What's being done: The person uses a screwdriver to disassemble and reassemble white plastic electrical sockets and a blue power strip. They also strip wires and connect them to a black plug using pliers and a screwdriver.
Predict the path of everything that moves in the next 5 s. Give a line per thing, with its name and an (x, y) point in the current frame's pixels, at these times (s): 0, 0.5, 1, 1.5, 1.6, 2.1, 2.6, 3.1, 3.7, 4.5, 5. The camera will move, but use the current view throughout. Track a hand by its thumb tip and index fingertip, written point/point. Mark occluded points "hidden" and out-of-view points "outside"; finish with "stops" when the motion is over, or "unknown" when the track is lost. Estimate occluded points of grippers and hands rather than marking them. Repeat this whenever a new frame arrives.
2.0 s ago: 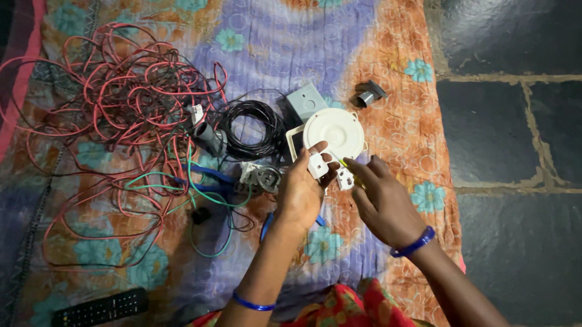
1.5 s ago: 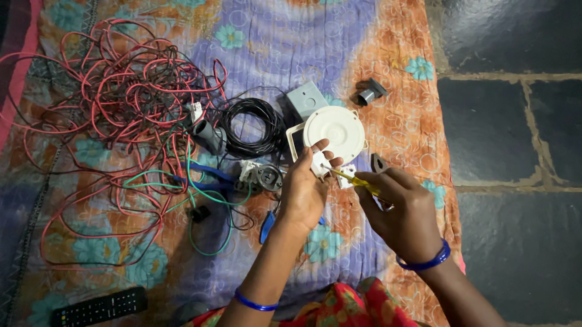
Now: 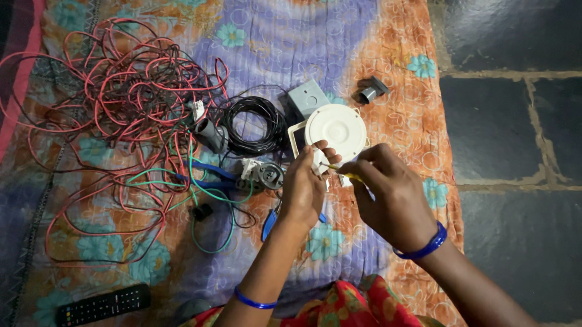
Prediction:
yellow screwdriver: (347, 174) (346, 171) (344, 170) (341, 172) (339, 173) (335, 170) (341, 175) (337, 171) (364, 165) (362, 158) (363, 156)
white two-pin plug body: (318, 162) (318, 160) (318, 162) (317, 162) (317, 162) (317, 161) (319, 163) (320, 163) (317, 163) (330, 167) (334, 173)
left hand: (308, 148)/(326, 145) (306, 147)/(322, 144) (305, 148)/(322, 144) (305, 148)/(322, 145) (305, 148)/(322, 145) (305, 147)/(323, 144) (308, 150)/(325, 146) (309, 151)/(325, 148) (304, 147)/(322, 145) (311, 148)/(339, 144) (316, 152)/(341, 149)
right hand: (352, 180)/(345, 170) (346, 176)/(346, 165) (348, 176)/(351, 166) (342, 178)/(357, 177) (352, 173)/(349, 168) (354, 175)/(340, 168) (346, 182)/(357, 182) (348, 181)/(354, 181) (351, 181)/(368, 158) (345, 169)/(339, 168) (351, 169)/(350, 178)

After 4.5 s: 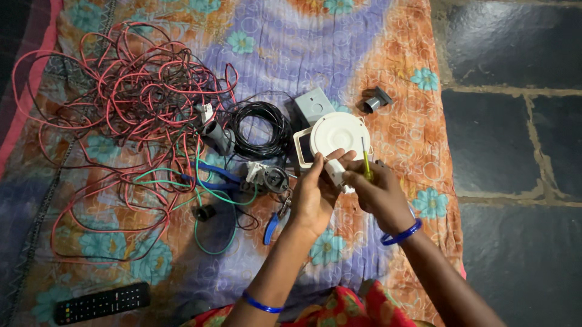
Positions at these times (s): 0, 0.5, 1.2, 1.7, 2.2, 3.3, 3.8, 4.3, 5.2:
yellow screwdriver: (366, 164) (368, 162) (362, 187) (373, 183) (337, 195) (375, 164) (345, 194) (408, 184) (402, 194)
white two-pin plug body: (335, 173) (338, 178) (326, 184) (322, 188) (319, 196) (319, 193) (324, 196) (321, 192) (327, 190)
white plug cover: hidden hidden hidden hidden hidden hidden (327, 194) (373, 180) (372, 191)
left hand: (317, 153)/(344, 150) (321, 157)/(346, 155) (312, 152)/(342, 156) (310, 158)/(342, 150) (311, 165)/(341, 159) (305, 166)/(334, 163) (314, 165)/(344, 166) (309, 163)/(342, 164) (334, 191)/(346, 168)
right hand: (349, 175)/(344, 174) (356, 175)/(354, 183) (335, 203)/(346, 179) (348, 187)/(349, 180) (331, 198)/(335, 188) (353, 177)/(357, 161) (329, 209)/(328, 179) (375, 200)/(379, 163) (370, 209)/(376, 174)

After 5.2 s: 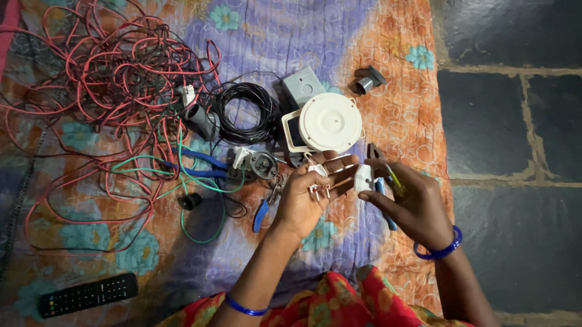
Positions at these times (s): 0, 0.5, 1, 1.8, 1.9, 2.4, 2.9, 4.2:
yellow screwdriver: (396, 181) (369, 147) (352, 130) (367, 188) (370, 189) (383, 184) (370, 209) (379, 183)
white two-pin plug body: (317, 177) (303, 173) (304, 177) (323, 179) (324, 180) (318, 186) (309, 196) (315, 200)
white plug cover: (364, 179) (357, 149) (336, 129) stops
left hand: (325, 178)/(337, 153) (312, 177)/(319, 154) (311, 178)/(322, 156) (306, 154)/(339, 151) (306, 156)/(339, 151) (312, 163)/(327, 161) (323, 169)/(330, 174) (332, 178)/(341, 166)
right hand: (362, 196)/(369, 160) (356, 161)/(361, 137) (339, 139)/(346, 118) (339, 193)/(336, 191) (340, 191)/(337, 191) (354, 186)/(350, 191) (350, 198)/(356, 194) (360, 188)/(348, 193)

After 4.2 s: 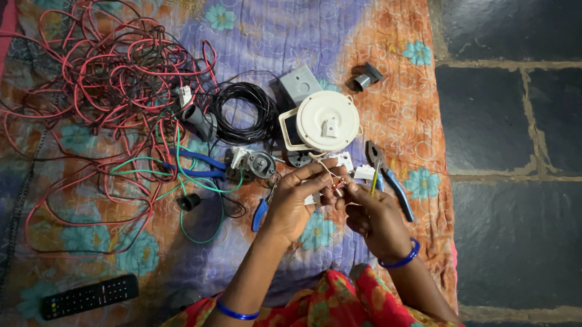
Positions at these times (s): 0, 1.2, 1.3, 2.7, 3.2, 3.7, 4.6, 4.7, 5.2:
yellow screwdriver: (375, 181) (384, 182) (386, 181) (389, 191) (393, 190) (389, 191) (384, 188) stops
white two-pin plug body: (311, 199) (314, 176) (317, 180) (333, 176) (340, 177) (340, 179) (336, 181) stops
left hand: (327, 176)/(337, 164) (306, 177)/(317, 160) (307, 177)/(317, 161) (332, 182)/(335, 162) (332, 183)/(338, 166) (328, 182)/(338, 166) (324, 176)/(332, 161) (327, 177)/(333, 162) (340, 192)/(332, 160)
right hand: (356, 186)/(344, 191) (358, 185)/(352, 189) (359, 184)/(353, 190) (358, 192)/(354, 195) (360, 193)/(358, 194) (357, 196)/(357, 201) (352, 199)/(352, 201) stops

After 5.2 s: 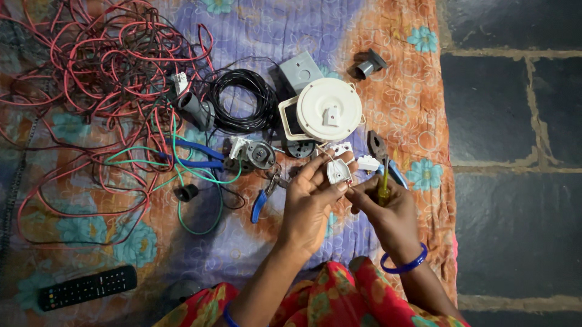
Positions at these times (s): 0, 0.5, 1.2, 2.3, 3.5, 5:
yellow screwdriver: (385, 180) (384, 177) (382, 174) (348, 113) (372, 163) (355, 169)
white plug cover: (331, 116) (331, 116) (331, 116) (336, 119) (336, 168) (330, 169)
left hand: (343, 184)/(335, 150) (342, 184)/(334, 152) (343, 186)/(332, 165) (336, 189)/(327, 163) (338, 188)/(332, 156) (336, 180)/(333, 159)
right hand: (353, 192)/(356, 195) (353, 187)/(354, 181) (354, 182)/(351, 183) (336, 132)/(340, 107) (347, 188)/(343, 150) (340, 190)/(334, 157)

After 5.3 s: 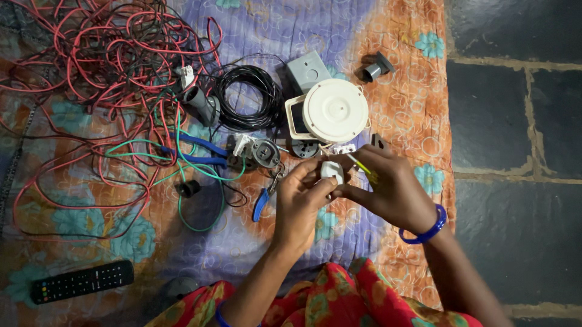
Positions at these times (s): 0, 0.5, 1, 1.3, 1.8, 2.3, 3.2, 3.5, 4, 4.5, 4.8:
yellow screwdriver: (363, 168) (375, 156) (374, 162) (371, 162) (364, 117) (336, 111) (364, 190) (358, 197) (379, 181) (385, 179) (390, 171)
white two-pin plug body: (332, 174) (333, 173) (332, 175) (330, 177) (328, 177) (315, 192) (318, 199) (320, 201) (322, 199) (319, 199) (340, 185)
left hand: (331, 180)/(334, 161) (335, 185)/(331, 160) (336, 184)/(330, 162) (331, 185)/(326, 166) (318, 181)/(324, 160) (306, 190)/(323, 174) (321, 181)/(341, 181) (317, 183)/(327, 180) (315, 195)/(331, 181) (313, 187)/(325, 179) (331, 186)/(342, 166)
right hand: (338, 195)/(339, 158) (343, 173)/(340, 169) (341, 177)/(339, 169) (338, 177)/(336, 174) (347, 121)/(350, 115) (344, 116)/(347, 119) (341, 199)/(339, 186) (339, 199)/(342, 187) (352, 189)/(345, 182) (371, 195)/(368, 179) (383, 192)/(384, 173)

